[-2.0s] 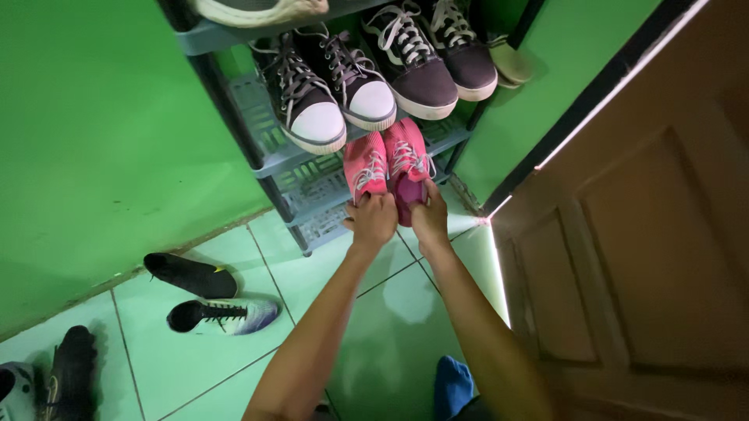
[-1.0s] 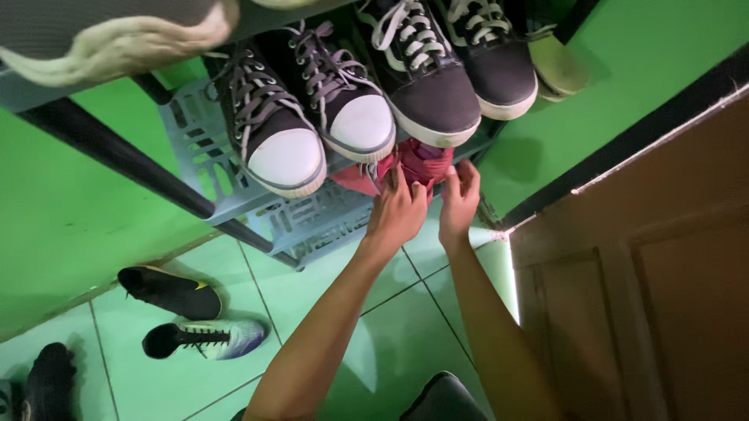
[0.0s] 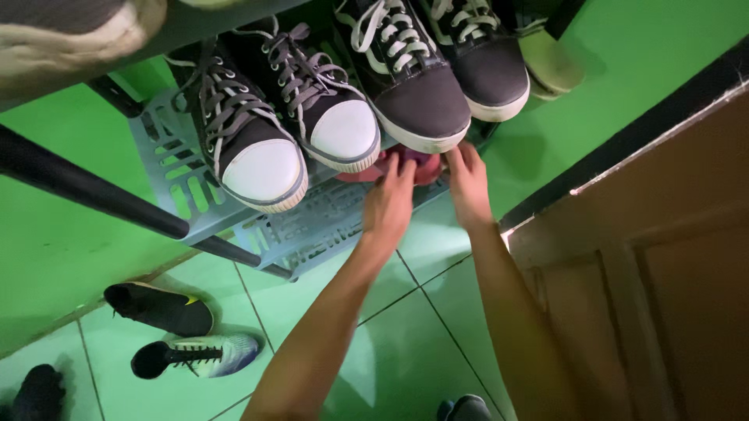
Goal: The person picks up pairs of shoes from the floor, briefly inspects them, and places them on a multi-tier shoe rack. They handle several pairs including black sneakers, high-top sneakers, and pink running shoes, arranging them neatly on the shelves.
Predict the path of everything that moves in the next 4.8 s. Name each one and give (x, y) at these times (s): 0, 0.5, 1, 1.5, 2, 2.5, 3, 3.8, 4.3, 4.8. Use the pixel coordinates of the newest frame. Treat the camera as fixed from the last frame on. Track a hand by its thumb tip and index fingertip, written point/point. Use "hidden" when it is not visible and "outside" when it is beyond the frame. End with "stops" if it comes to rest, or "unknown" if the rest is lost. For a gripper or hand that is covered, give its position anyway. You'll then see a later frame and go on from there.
pink shoe with grey laces: (377, 171) (394, 161) (403, 156) (407, 160) (414, 161) (414, 154) (422, 141) (426, 257) (407, 345) (359, 313)
pink shoe with grey laces: (426, 164) hidden hidden hidden hidden hidden hidden hidden (385, 249) (385, 249)
left hand: (405, 180)/(409, 160) (355, 172)/(352, 174) (368, 170)/(359, 167) (350, 156)/(348, 142) (383, 164)/(376, 165) (385, 150)/(376, 146) (386, 140)/(388, 142) (353, 266)/(350, 290) (398, 411)/(373, 335) (262, 337)/(278, 291)
right hand: (453, 147)/(446, 142) (432, 172)/(442, 167) (442, 167)/(465, 134) (453, 165)/(472, 131) (448, 168)/(466, 148) (451, 182)/(467, 166) (459, 187)/(465, 176) (473, 248)/(478, 245) (473, 316)/(462, 300) (441, 308)/(417, 302)

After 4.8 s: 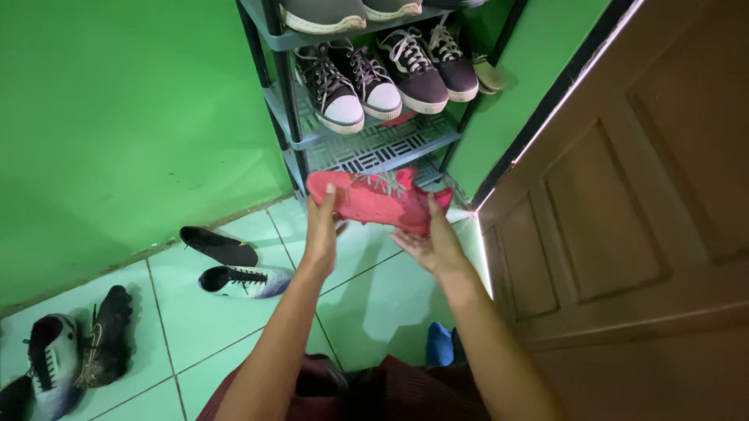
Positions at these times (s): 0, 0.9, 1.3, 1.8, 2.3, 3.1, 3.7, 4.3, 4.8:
pink shoe with grey laces: (379, 200) (387, 164) (421, 116) (418, 120) (415, 122) (404, 139) (349, 168) (354, 180) (354, 179)
grey and black insole: hidden hidden hidden hidden hidden (489, 90) (410, 186) hidden hidden
left hand: (323, 188)/(326, 183) (343, 146)/(378, 136) (380, 95)/(417, 91) (379, 101)/(413, 96) (374, 104)/(409, 99) (362, 122)/(395, 112) (313, 172)/(334, 149) (316, 186)/(342, 161) (320, 185)/(346, 161)
right hand: (433, 198)/(416, 212) (485, 99)/(481, 101) (468, 73)/(477, 79) (473, 69)/(476, 76) (475, 68)/(471, 67) (516, 109)/(516, 102) (427, 189)/(432, 174) (393, 209)/(404, 197) (393, 203)/(394, 194)

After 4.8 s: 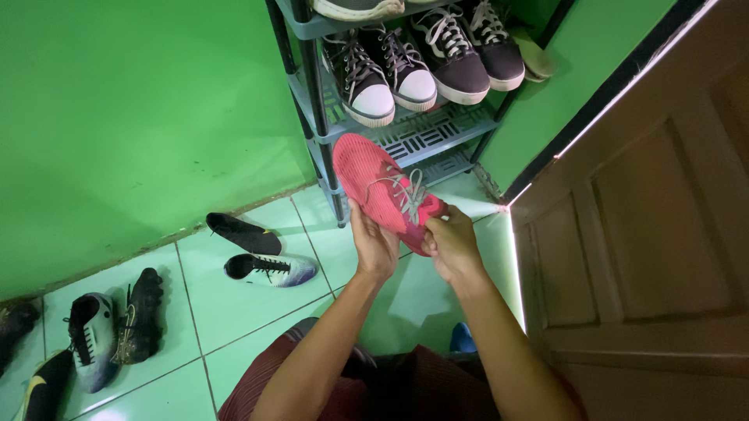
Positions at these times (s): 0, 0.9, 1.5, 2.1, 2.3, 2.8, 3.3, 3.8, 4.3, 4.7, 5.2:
pink shoe with grey laces: (384, 192) (394, 195) (389, 218) (387, 221) (387, 220) (373, 218) (379, 221) (389, 217) (370, 207) (371, 207) (382, 212)
left hand: (349, 199)/(377, 173) (341, 192)/(360, 174) (322, 171)/(357, 165) (331, 171)/(362, 171) (329, 169)/(361, 167) (314, 172)/(344, 168) (320, 173)/(353, 170) (328, 179)/(366, 166) (309, 179)/(350, 162) (310, 179)/(353, 161) (322, 185)/(361, 165)
right hand: (424, 219)/(426, 208) (431, 199)/(413, 195) (459, 191)/(397, 199) (460, 196)/(387, 206) (458, 192)/(387, 203) (441, 194)/(382, 206) (462, 193)/(386, 202) (469, 187)/(398, 190) (441, 190)/(393, 199) (434, 198)/(392, 204) (445, 194)/(396, 199)

